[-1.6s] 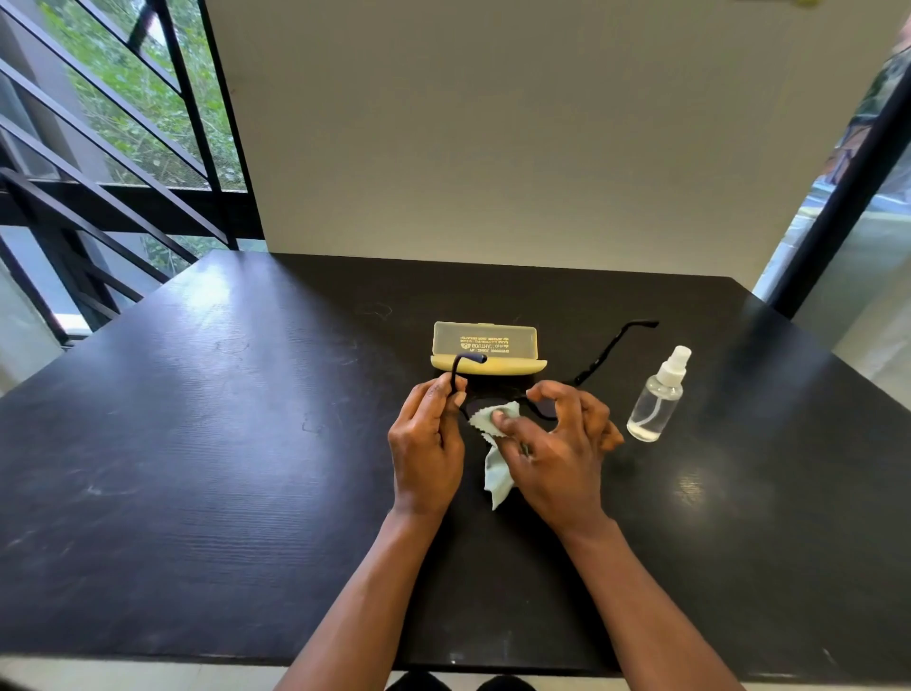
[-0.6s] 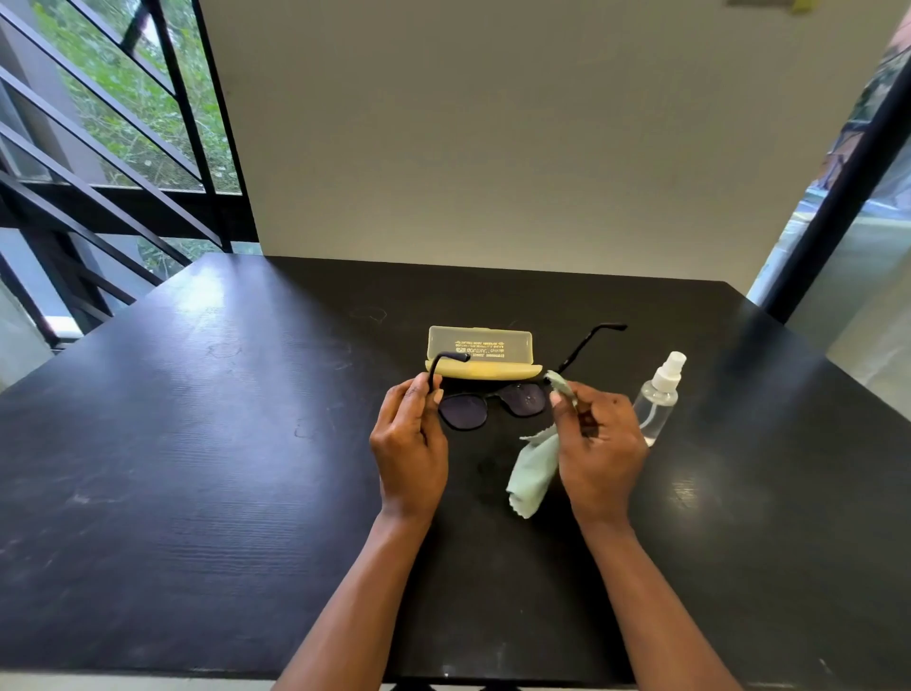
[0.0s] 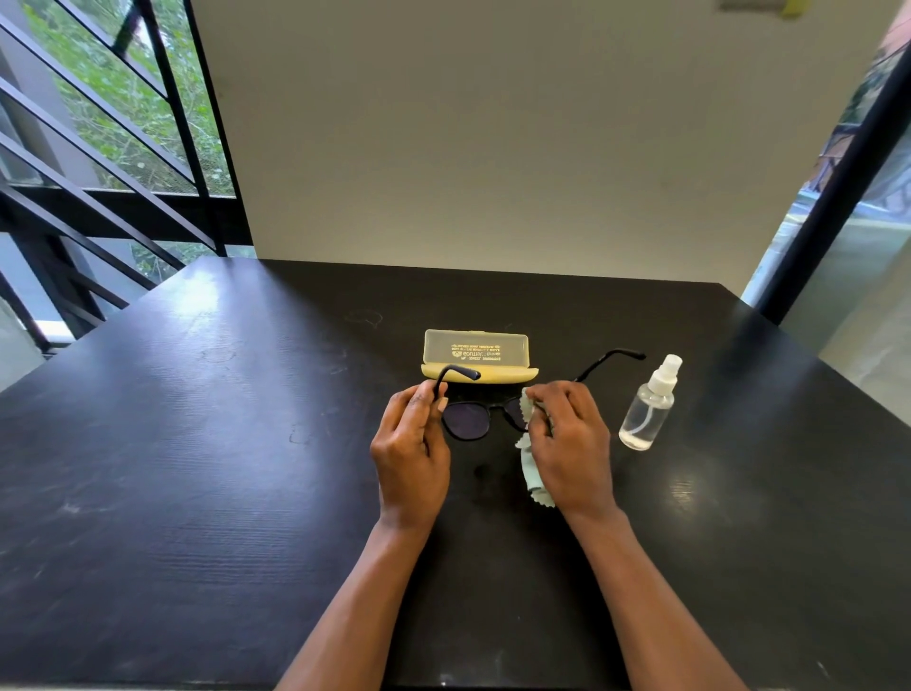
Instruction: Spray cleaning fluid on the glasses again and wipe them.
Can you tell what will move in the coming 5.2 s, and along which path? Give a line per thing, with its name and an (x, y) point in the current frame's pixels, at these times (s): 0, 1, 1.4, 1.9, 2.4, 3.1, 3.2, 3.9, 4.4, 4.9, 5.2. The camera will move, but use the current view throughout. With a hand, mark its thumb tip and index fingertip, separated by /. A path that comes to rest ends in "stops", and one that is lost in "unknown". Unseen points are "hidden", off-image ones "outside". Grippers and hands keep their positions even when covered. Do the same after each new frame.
light green wiping cloth: (531, 449) (526, 426) (537, 404) (541, 411) (538, 405) (539, 404) (537, 404) (541, 412) (532, 410) stops
right hand: (540, 411)/(536, 391) (531, 430)/(533, 412) (521, 425)/(521, 389) (534, 425)/(550, 398) (520, 424)/(513, 391) (522, 429)/(538, 385) (519, 430)/(524, 385) (524, 434)/(547, 398) (525, 432)/(521, 397) (525, 429)/(545, 388) (520, 430)/(514, 388)

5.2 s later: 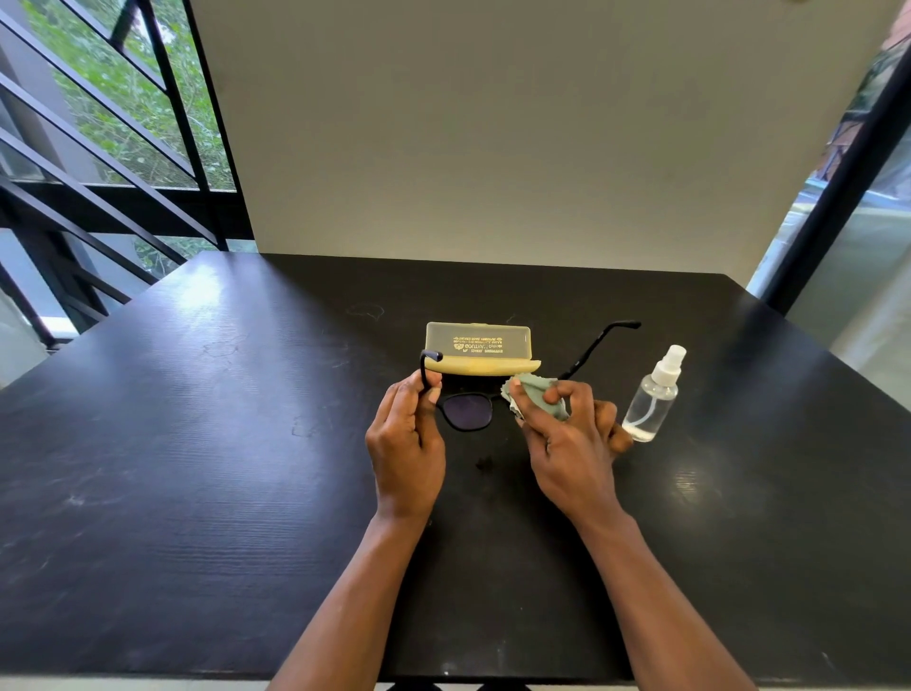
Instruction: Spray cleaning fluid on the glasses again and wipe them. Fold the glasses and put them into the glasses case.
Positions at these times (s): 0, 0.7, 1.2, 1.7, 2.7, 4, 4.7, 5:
black-framed glasses: (497, 400) (489, 402) (471, 399) (462, 383) (483, 392) (504, 405) (498, 415) (491, 414)
light green wiping cloth: (534, 396) (528, 415) (529, 430) (531, 424) (506, 454) stops
left hand: (427, 388)/(431, 373) (413, 383)/(419, 370) (398, 382)/(401, 369) (386, 379)/(386, 366) (406, 382)/(406, 367) (429, 389)/(434, 356) (431, 425)/(465, 387) (428, 419)/(460, 384)
right hand: (521, 422)/(515, 381) (544, 426)/(535, 409) (554, 431)/(541, 426) (544, 415)/(529, 398) (583, 377)/(561, 423) (557, 392)/(563, 376) (550, 399)/(550, 378) (552, 398)/(550, 375)

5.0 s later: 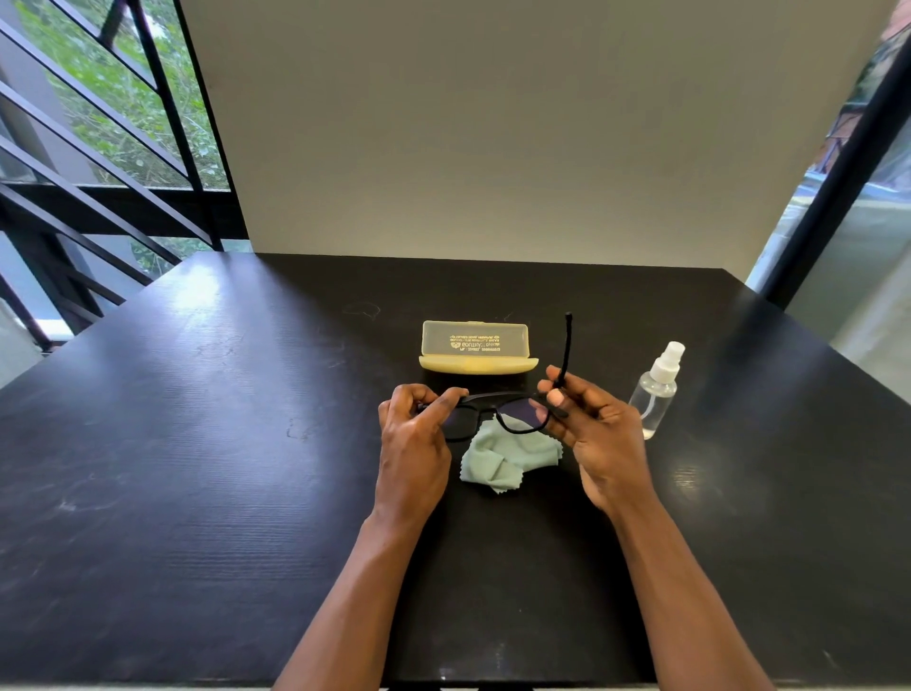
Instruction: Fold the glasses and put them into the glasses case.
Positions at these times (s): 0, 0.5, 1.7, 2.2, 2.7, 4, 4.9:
black-framed glasses: (488, 413) (492, 411) (486, 404) (479, 371) (505, 336) (481, 328) (479, 362)
left hand: (425, 419)/(457, 384) (442, 401)/(434, 377) (438, 392)/(439, 384) (445, 348)/(452, 346) (448, 373)/(451, 364) (433, 330)/(423, 313) (434, 356)/(428, 346)
right hand: (550, 396)/(548, 374) (558, 390)/(555, 366) (472, 414)/(485, 358) (457, 391)/(461, 340) (554, 324)/(533, 312) (530, 321)/(532, 320) (523, 360)/(526, 351)

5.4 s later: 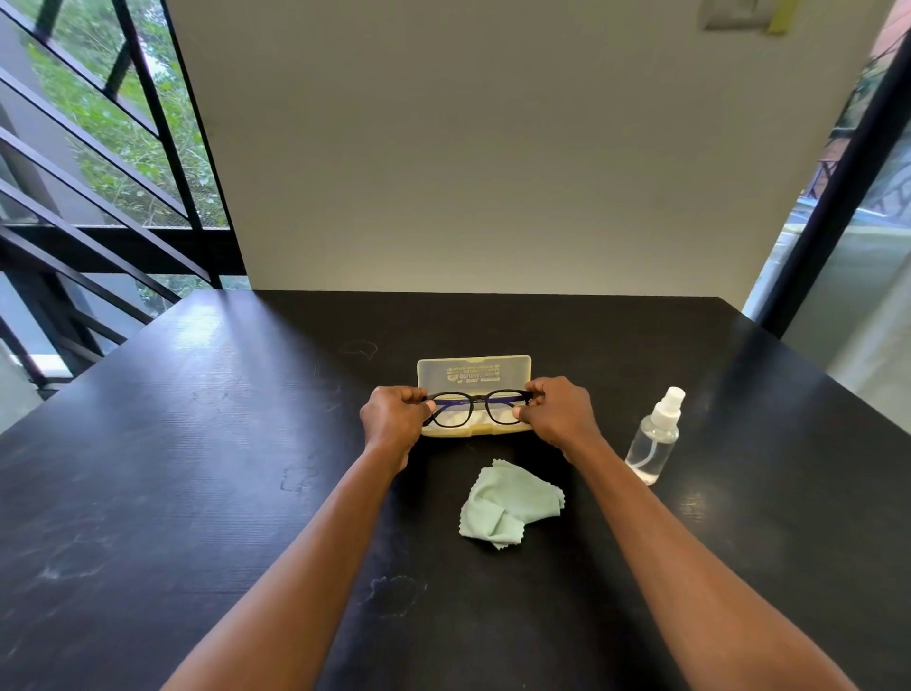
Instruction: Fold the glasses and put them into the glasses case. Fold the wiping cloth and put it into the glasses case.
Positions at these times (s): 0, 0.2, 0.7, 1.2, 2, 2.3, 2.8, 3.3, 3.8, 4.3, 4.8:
light green wiping cloth: (507, 502) (507, 502) (507, 502) (507, 502) (507, 502) (507, 502) (504, 495) (481, 451) (475, 432) (482, 402) (483, 495)
left hand: (429, 399)/(420, 391) (430, 402)/(421, 389) (429, 406)/(427, 401) (421, 395)/(425, 395) (463, 383)/(463, 386) (494, 460)/(492, 450) (503, 446)/(494, 451) (490, 391)/(493, 382) (451, 381)/(458, 371) (440, 371)/(430, 331) (440, 533)/(439, 530)
right hand: (515, 407)/(524, 385) (519, 395)/(525, 386) (522, 400)/(526, 392) (526, 393)/(528, 395) (517, 401)/(522, 407) (513, 458)/(513, 458) (506, 447)/(509, 449) (507, 451)/(501, 432) (529, 402)/(535, 399) (540, 361)/(536, 351) (532, 532)/(520, 523)

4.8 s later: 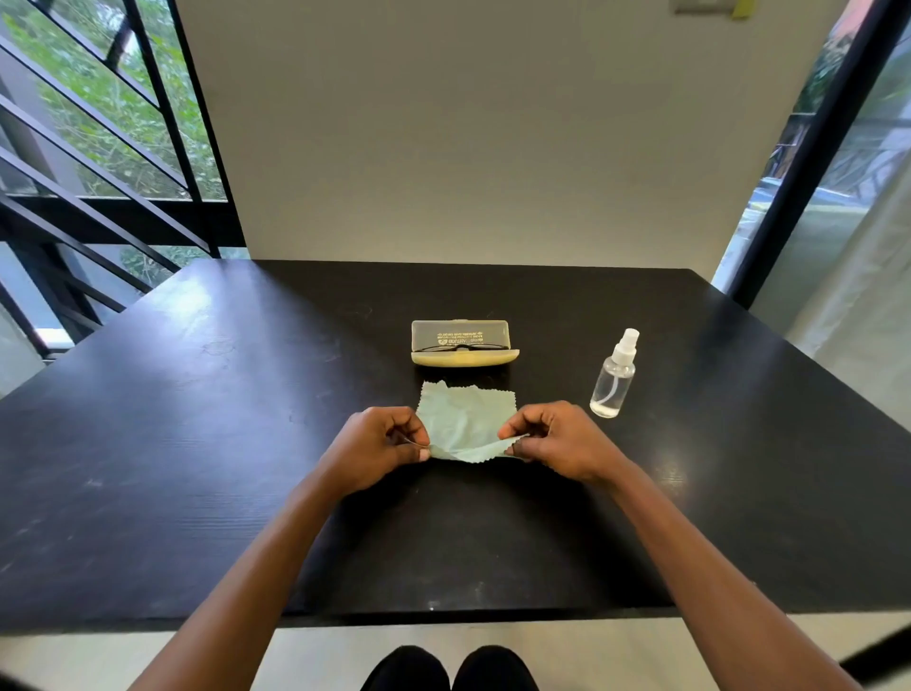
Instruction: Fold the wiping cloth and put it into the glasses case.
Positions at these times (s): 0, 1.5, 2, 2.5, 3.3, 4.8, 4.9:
light green wiping cloth: (467, 422) (469, 407) (470, 411) (473, 410) (468, 410) (466, 403) (466, 403)
left hand: (429, 452)/(428, 447) (422, 374)/(423, 375) (417, 382)/(420, 383) (419, 387)/(409, 381) (430, 424)/(432, 397) (422, 396)/(418, 387) (422, 397)/(418, 387)
right hand: (507, 450)/(497, 440) (506, 383)/(502, 384) (501, 384)/(501, 384) (505, 385)/(512, 388) (511, 420)/(504, 396) (503, 399)/(504, 394) (502, 401)/(504, 395)

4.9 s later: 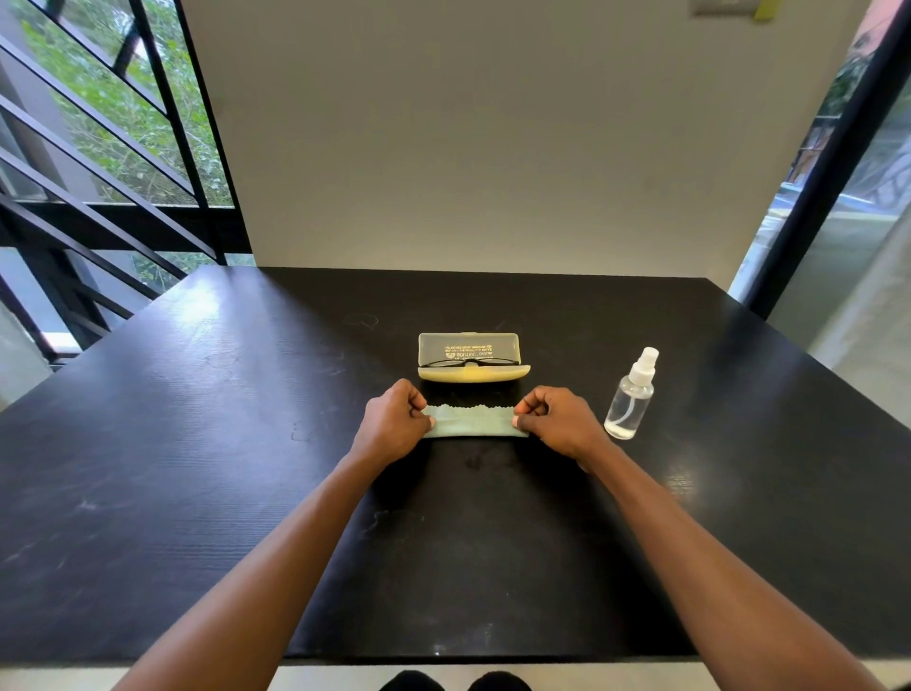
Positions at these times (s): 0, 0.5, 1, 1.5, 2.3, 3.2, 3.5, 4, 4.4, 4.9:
light green wiping cloth: (474, 422) (475, 423) (474, 421) (479, 417) (477, 420) (459, 421) (455, 412) (460, 415) (507, 413) (499, 417)
left hand: (428, 415)/(424, 404) (429, 414)/(425, 406) (437, 415)/(432, 411) (439, 421)/(454, 425) (434, 408)/(438, 407) (442, 411)/(407, 412) (442, 391)/(431, 402) (453, 389)/(424, 380) (506, 390)/(482, 355) (466, 410)/(483, 404)
right hand: (512, 420)/(514, 414) (516, 419)/(516, 413) (510, 422)/(506, 411) (509, 425)/(497, 422) (512, 414)/(508, 412) (478, 426)/(463, 409) (484, 433)/(463, 401) (486, 423)/(472, 380) (509, 370)/(502, 373) (517, 408)/(522, 400)

